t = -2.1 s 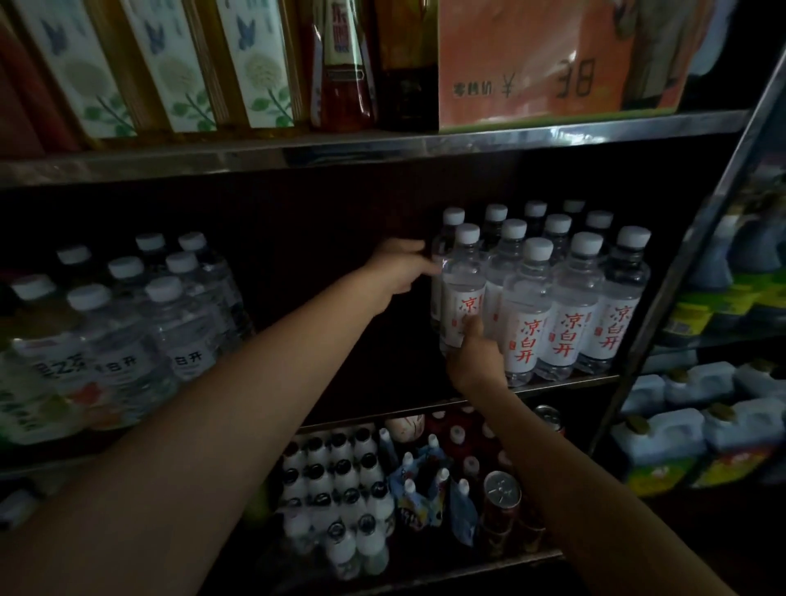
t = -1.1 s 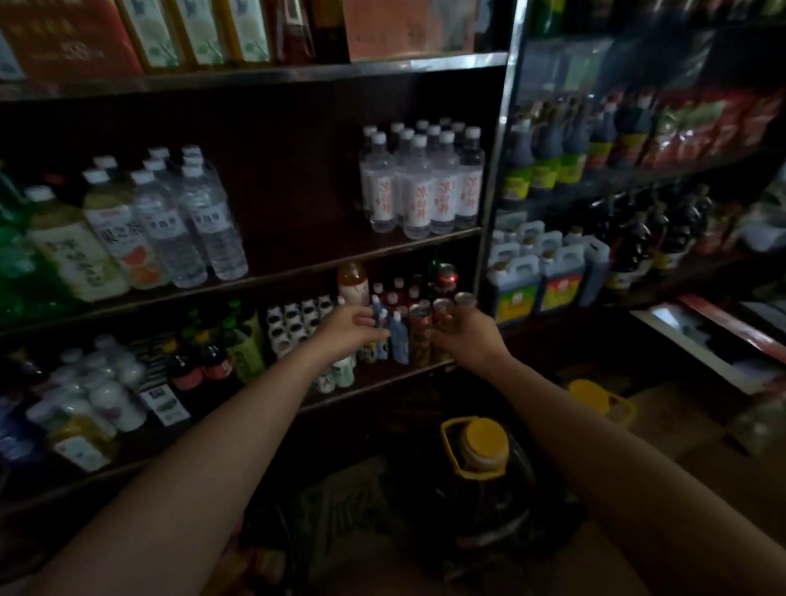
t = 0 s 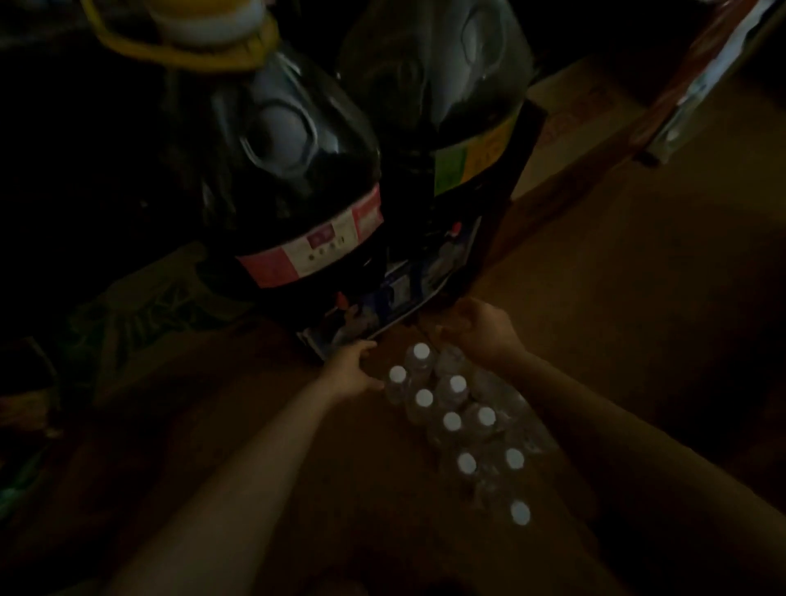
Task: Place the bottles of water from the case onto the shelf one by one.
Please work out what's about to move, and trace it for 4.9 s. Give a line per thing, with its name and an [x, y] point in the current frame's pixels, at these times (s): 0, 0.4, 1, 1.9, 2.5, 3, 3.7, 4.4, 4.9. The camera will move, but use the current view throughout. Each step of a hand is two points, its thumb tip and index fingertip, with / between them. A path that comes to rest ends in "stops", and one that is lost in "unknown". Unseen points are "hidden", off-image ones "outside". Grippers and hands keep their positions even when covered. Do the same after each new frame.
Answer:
clear water bottle with white cap and red lettering: [397, 387] [398, 386] [373, 314] hidden hidden hidden hidden hidden hidden
left hand: [382, 387]/[374, 343] [403, 381]/[399, 359] [384, 291]/[380, 273] unknown
right hand: [437, 326]/[448, 309] [424, 323]/[428, 315] [409, 316]/[430, 272] unknown

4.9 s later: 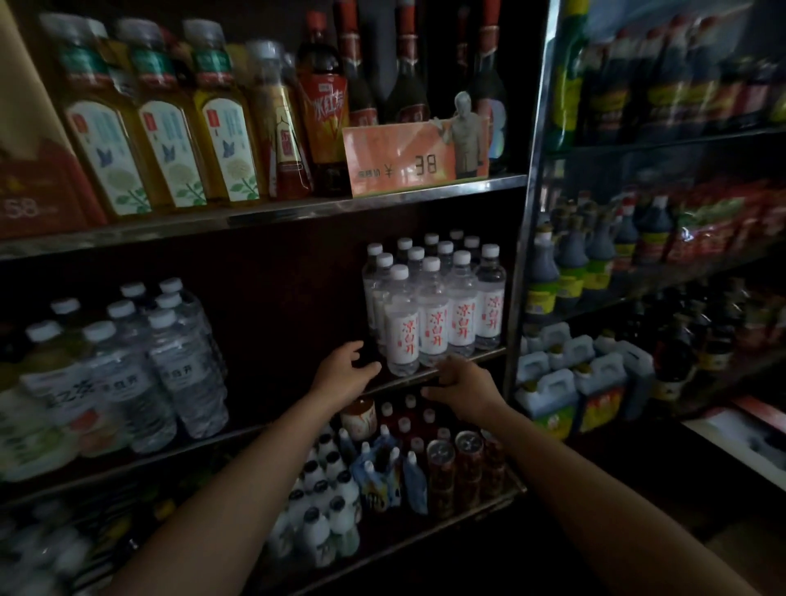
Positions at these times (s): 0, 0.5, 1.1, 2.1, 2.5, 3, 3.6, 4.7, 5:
clear water bottle with white cap and red lettering: outside outside outside outside outside outside outside outside [489, 561]
left hand: [379, 362]/[361, 341] [438, 483]/[398, 442] outside outside outside outside outside [650, 572]/[654, 548] [489, 486]/[470, 414]
right hand: [423, 391]/[433, 372] [499, 510]/[516, 482] outside outside outside outside outside outside [453, 591]/[472, 522]

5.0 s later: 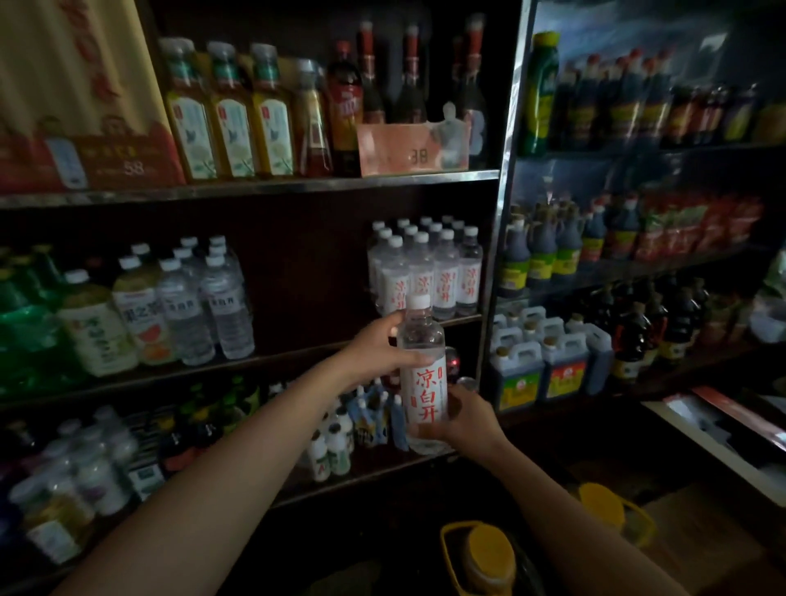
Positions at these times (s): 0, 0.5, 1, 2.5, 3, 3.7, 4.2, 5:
clear water bottle with white cap and red lettering: [422, 376] [372, 299] [357, 284] [356, 265] stops
left hand: [434, 358]/[428, 319] [385, 295]/[376, 268] [364, 283]/[358, 260] [362, 261]/[339, 236] [332, 278]/[327, 271] [385, 359]/[381, 352] [520, 523]/[509, 504] outside
right hand: [409, 432]/[428, 400] [365, 346]/[385, 325] [356, 320]/[368, 310] [349, 293]/[359, 284] [344, 299]/[351, 297] [420, 356]/[432, 361] [564, 531]/[573, 529] outside

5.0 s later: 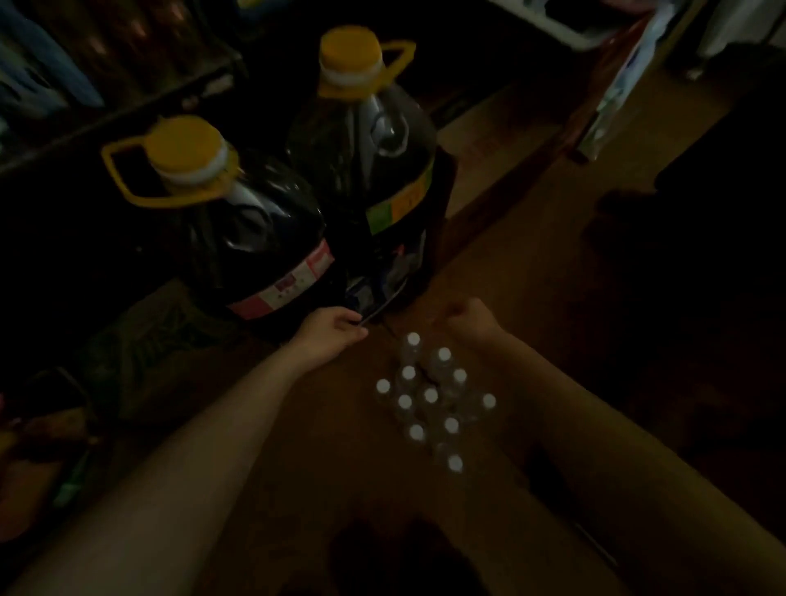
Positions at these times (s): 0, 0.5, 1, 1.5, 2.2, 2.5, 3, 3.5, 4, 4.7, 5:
clear water bottle with white cap and red lettering: [410, 350] [410, 351] [402, 337] [360, 205] hidden hidden hidden outside outside outside outside
left hand: [368, 329]/[365, 318] [421, 351]/[411, 324] [411, 324]/[403, 316] [367, 138]/[344, 118] unknown
right hand: [435, 321]/[436, 323] [442, 340]/[442, 336] [442, 333]/[444, 327] [381, 275]/[391, 216] unknown

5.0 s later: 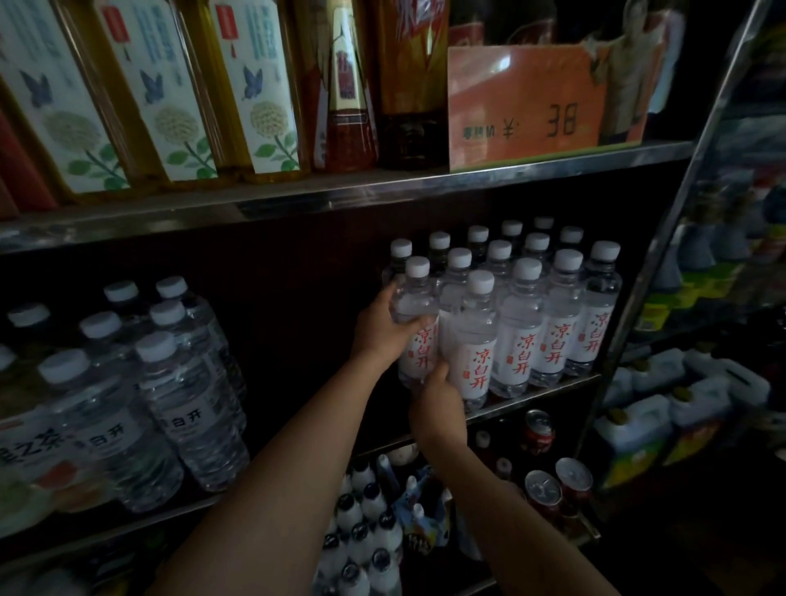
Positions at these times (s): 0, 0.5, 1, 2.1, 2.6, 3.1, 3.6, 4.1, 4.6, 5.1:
clear water bottle with white cap and red lettering: [416, 326] [408, 309] stops
left hand: [434, 315]/[408, 278] [428, 395]/[405, 366] outside outside outside outside outside unknown
right hand: [425, 388]/[438, 355] [503, 430]/[505, 423] outside outside outside outside outside unknown

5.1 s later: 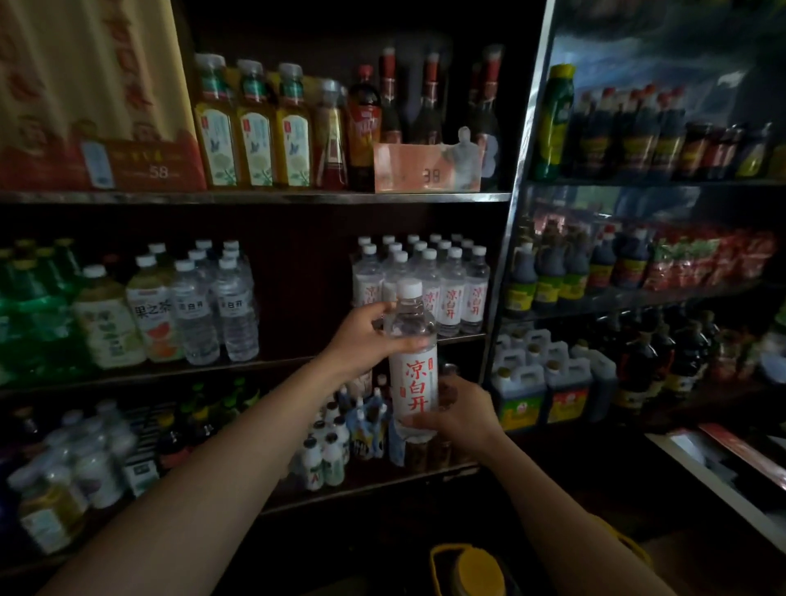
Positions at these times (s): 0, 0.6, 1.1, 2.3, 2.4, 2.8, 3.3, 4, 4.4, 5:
clear water bottle with white cap and red lettering: [414, 362] [368, 308] [369, 300] [375, 301] [375, 301] [375, 301] [375, 301] hidden hidden hidden
left hand: [425, 342]/[416, 312] [381, 298]/[369, 276] [380, 292]/[371, 272] [367, 322]/[353, 297] [374, 337]/[363, 313] [414, 401]/[398, 377] outside/[541, 559] outside outside outside
right hand: [405, 419]/[423, 390] [364, 351]/[376, 331] [367, 334]/[379, 318] [384, 349]/[394, 345] [394, 360]/[407, 353] [461, 419]/[477, 409] outside outside outside outside

